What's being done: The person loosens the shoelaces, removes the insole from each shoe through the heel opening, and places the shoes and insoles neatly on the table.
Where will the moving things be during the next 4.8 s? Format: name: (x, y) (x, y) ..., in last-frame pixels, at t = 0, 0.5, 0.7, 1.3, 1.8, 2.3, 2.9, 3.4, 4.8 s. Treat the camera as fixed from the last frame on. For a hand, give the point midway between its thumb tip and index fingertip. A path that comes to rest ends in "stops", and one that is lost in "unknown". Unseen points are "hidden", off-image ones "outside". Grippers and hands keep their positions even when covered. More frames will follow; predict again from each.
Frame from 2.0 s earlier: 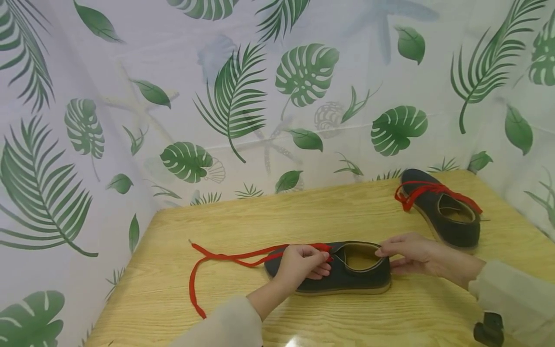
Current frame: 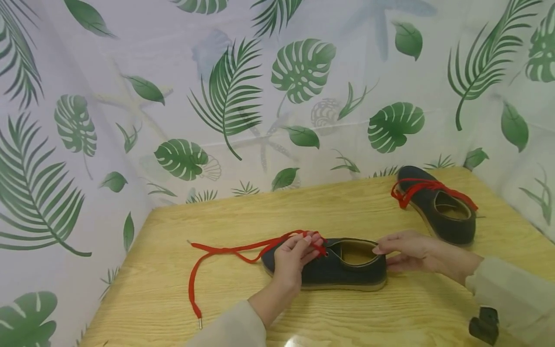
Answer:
red shoelace: (255, 249) (257, 250) (257, 250) (260, 253) (255, 242) (258, 227) (247, 227) (240, 232) (234, 247)
left hand: (318, 230) (319, 227) (324, 227) (317, 224) (289, 208) (262, 205) (235, 204) (215, 208) (164, 227)

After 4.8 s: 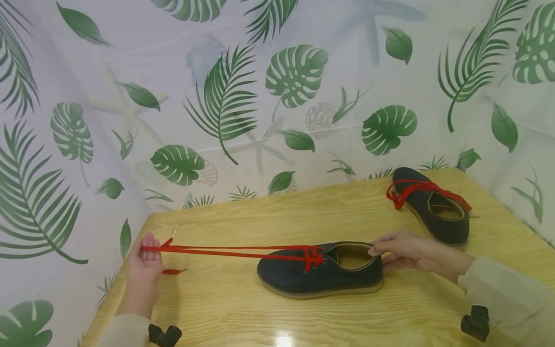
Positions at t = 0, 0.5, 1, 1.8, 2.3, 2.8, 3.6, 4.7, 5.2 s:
red shoelace: (231, 252) hidden hidden (227, 273) stops
right hand: (370, 243) (370, 242) (370, 242) (369, 243) (368, 243) (368, 243) (369, 239) (351, 236) (346, 244)

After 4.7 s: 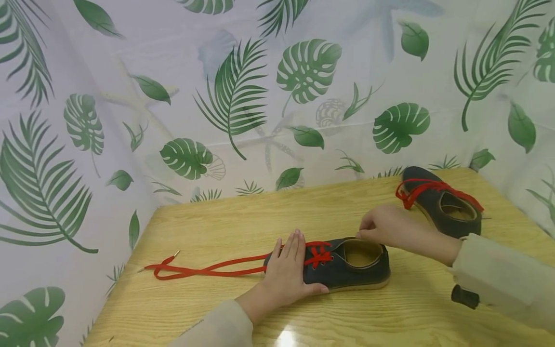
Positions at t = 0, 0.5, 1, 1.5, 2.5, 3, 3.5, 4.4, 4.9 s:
tan insole: (361, 257) (361, 257) (361, 257) (361, 257) (359, 252) (358, 249) (356, 244) (362, 242) (363, 242)

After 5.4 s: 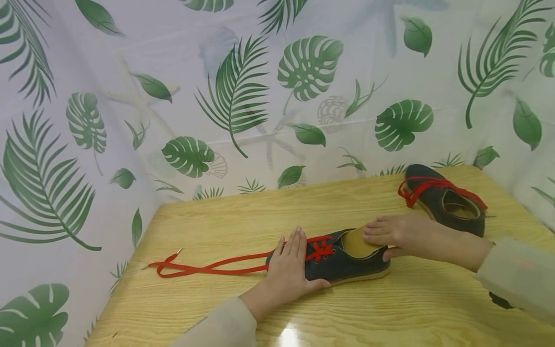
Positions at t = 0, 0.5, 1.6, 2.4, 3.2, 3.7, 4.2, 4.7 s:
tan insole: (359, 242) (360, 242) (369, 237) (369, 236) (376, 230) (379, 230) (390, 227) (408, 228)
right hand: (373, 242) (382, 236) (391, 227) (386, 229) (383, 227) (386, 230) (400, 227) (416, 223)

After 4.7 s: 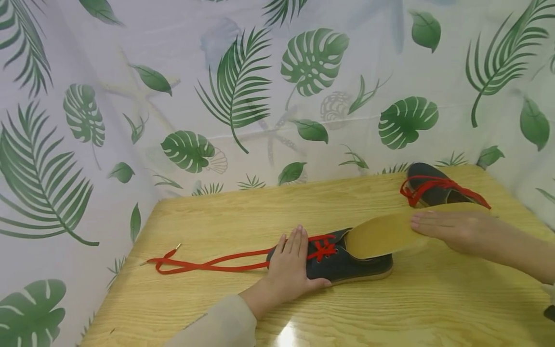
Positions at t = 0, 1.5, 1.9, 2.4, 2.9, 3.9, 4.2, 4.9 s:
tan insole: (413, 228) (473, 274) (476, 275) (471, 275) stops
right hand: (420, 223) (477, 279) (471, 277) (462, 254) (429, 236) (369, 222) (361, 226) (356, 234)

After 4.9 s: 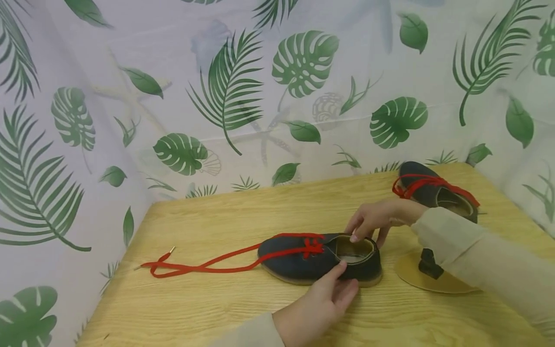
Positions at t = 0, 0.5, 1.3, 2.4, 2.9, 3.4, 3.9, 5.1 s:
navy shoe with red laces: (320, 258) (311, 255) (299, 253) (265, 245) (249, 241) (231, 239) (216, 237) (206, 236)
red shoelace: (230, 262) (230, 255) (232, 242) (226, 240) (218, 239) (207, 238) (196, 234) (189, 229)
left hand: (350, 260) (335, 258) (307, 257) (267, 250) (250, 247) (232, 244) (218, 243) (206, 237)
right hand: (349, 234) (342, 241) (326, 246) (287, 243) (271, 239) (252, 238) (237, 235) (241, 231)

